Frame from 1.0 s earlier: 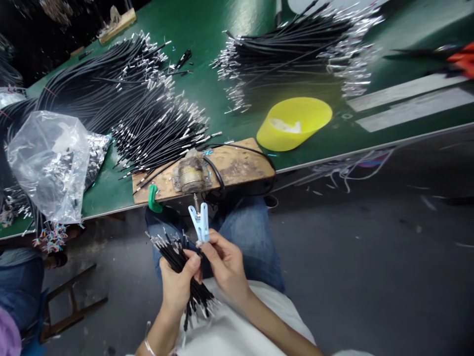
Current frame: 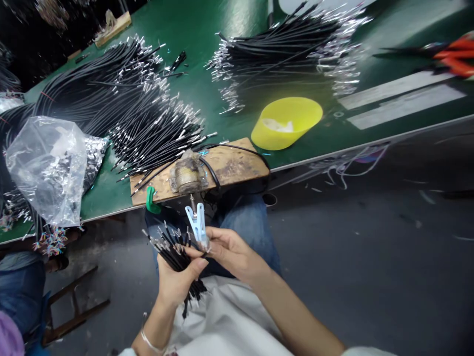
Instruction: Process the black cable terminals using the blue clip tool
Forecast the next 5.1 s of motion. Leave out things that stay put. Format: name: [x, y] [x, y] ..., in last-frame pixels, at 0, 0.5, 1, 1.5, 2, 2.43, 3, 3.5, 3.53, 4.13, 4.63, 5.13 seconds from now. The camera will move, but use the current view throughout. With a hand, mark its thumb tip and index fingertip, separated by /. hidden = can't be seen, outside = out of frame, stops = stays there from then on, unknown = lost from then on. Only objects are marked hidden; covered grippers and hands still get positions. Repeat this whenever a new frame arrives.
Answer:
bundle of short black cables: [181, 267] [183, 266] [169, 261] [175, 264] [177, 265] [172, 268] [173, 264] [174, 263] [174, 264] [188, 274] [196, 275] [193, 275]
left hand: [205, 256]/[202, 261] [203, 258]/[202, 261] [197, 255]/[192, 256] [199, 257]/[197, 259] [196, 254]/[198, 255] [198, 258]/[196, 258] [197, 253]/[196, 256] [182, 240]/[185, 237] [183, 241]/[187, 238] [200, 256]/[204, 256] [211, 282]/[219, 281] [212, 282]/[212, 273]
right hand: [204, 242]/[199, 249] [210, 250]/[198, 253] [194, 206]/[182, 221] [209, 207]/[190, 217] [199, 246]/[202, 252] [204, 212]/[187, 223] [211, 215]/[186, 225] [187, 283]/[176, 265] [189, 273]/[180, 261] [229, 228]/[223, 232] [258, 198]/[270, 188] [33, 197]/[17, 178]

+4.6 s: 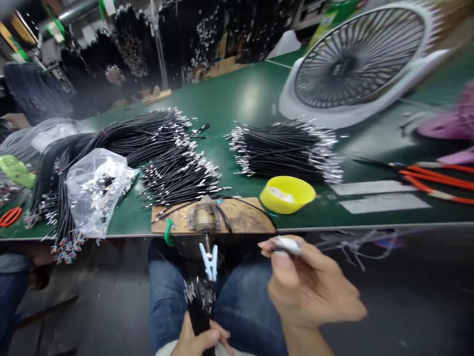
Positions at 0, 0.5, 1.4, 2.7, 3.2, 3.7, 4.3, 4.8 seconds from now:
bundle of short black cables: [200, 321] [198, 319] [189, 308] [192, 301] [184, 290] [186, 291] [190, 308] [194, 312]
left hand: [216, 332]/[224, 338] [218, 331]/[217, 323] [207, 294]/[201, 305] [216, 296]/[213, 301] [209, 291]/[206, 292] [211, 289]/[210, 292] [213, 306]/[214, 312] [204, 292]/[206, 311]
right hand: [270, 247]/[279, 240] [113, 203]/[107, 188] [204, 275]/[203, 286] [219, 283]/[213, 289] [219, 243]/[200, 251] [225, 247]/[209, 258] [212, 279]/[212, 282] [214, 285]/[212, 300]

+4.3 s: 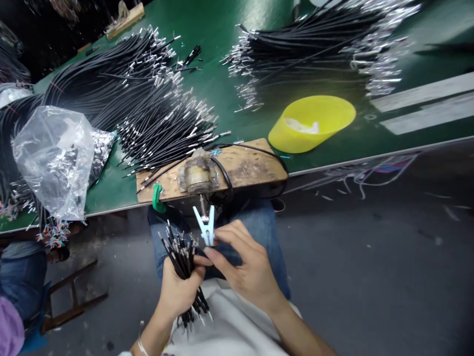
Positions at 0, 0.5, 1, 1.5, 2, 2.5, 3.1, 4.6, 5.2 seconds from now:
bundle of short black cables: [185, 274] [189, 279] [194, 284] [185, 270] [176, 261] [178, 266] [189, 277] [184, 272] [187, 275]
left hand: [209, 267]/[210, 274] [197, 259]/[202, 273] [206, 261]/[206, 279] [213, 262]/[210, 268] [203, 252]/[201, 256] [203, 255]/[204, 258] [205, 258]/[205, 264] [204, 259]/[201, 264] [200, 253]/[198, 265]
right hand: [205, 245]/[205, 248] [209, 250]/[207, 265] [209, 251]/[210, 264] [216, 252]/[211, 259] [206, 205]/[189, 217] [229, 220]/[218, 225] [209, 249]/[203, 263] [214, 234]/[211, 234] [210, 246]/[209, 252]

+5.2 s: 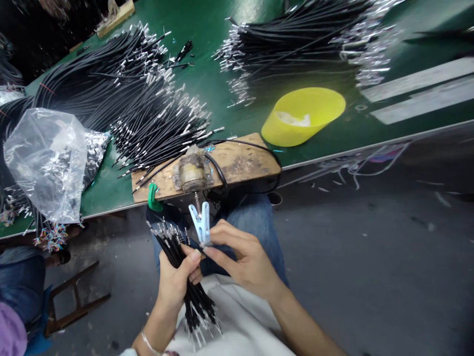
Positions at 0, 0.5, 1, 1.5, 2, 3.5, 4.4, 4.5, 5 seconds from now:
bundle of short black cables: [185, 274] [176, 267] [180, 264] [189, 280] [183, 273] [182, 265] [181, 274] stops
left hand: [197, 251]/[196, 263] [203, 261]/[199, 263] [203, 251]/[200, 255] [211, 264]/[206, 271] [200, 256]/[195, 258] [208, 258]/[205, 258] [188, 250]/[187, 258] stops
right hand: [206, 244]/[205, 250] [203, 205]/[192, 219] [214, 206]/[193, 221] [199, 249]/[198, 260] [196, 248]/[197, 246] [204, 223]/[206, 232] [190, 240]/[187, 232] [194, 241]/[188, 235] [197, 236]/[193, 248]

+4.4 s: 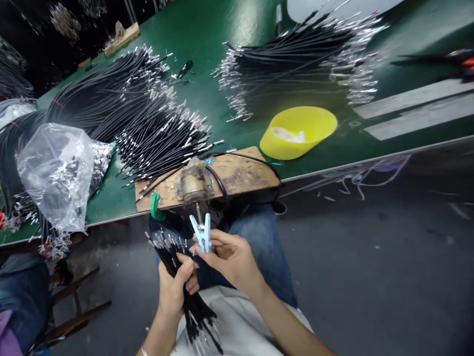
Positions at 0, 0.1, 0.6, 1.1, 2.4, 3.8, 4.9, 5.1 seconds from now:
bundle of short black cables: [184, 285] [184, 286] [184, 285] [183, 284] [181, 277] [189, 286] [175, 271] [178, 267]
left hand: [190, 259]/[189, 268] [190, 260]/[191, 268] [191, 259]/[191, 268] [190, 259]/[191, 267] [202, 263]/[202, 259] [200, 265]/[204, 278] [204, 265]/[203, 267] [203, 257]/[202, 260]
right hand: [192, 250]/[189, 241] [197, 251]/[191, 245] [199, 246]/[196, 258] [201, 249]/[200, 255] [219, 237]/[213, 241] [204, 260]/[209, 270] [203, 218]/[186, 232] [202, 215]/[188, 232]

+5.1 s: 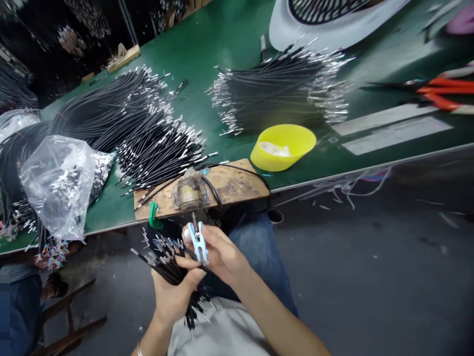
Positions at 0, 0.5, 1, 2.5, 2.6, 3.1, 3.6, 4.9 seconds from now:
bundle of short black cables: [176, 276] [178, 279] [188, 295] [179, 294] [180, 294] [183, 293] [181, 289] [177, 272]
left hand: [201, 266]/[200, 269] [202, 271]/[202, 275] [208, 285]/[212, 294] [205, 288]/[205, 292] [206, 288]/[205, 294] [202, 277]/[203, 285] [194, 270]/[201, 284] [202, 263]/[201, 272]
right hand: [199, 224]/[186, 241] [214, 231]/[199, 238] [199, 263]/[204, 280] [212, 278]/[204, 281] [211, 277]/[199, 277] [207, 262]/[200, 269] [207, 266]/[203, 267] [199, 220]/[186, 236]

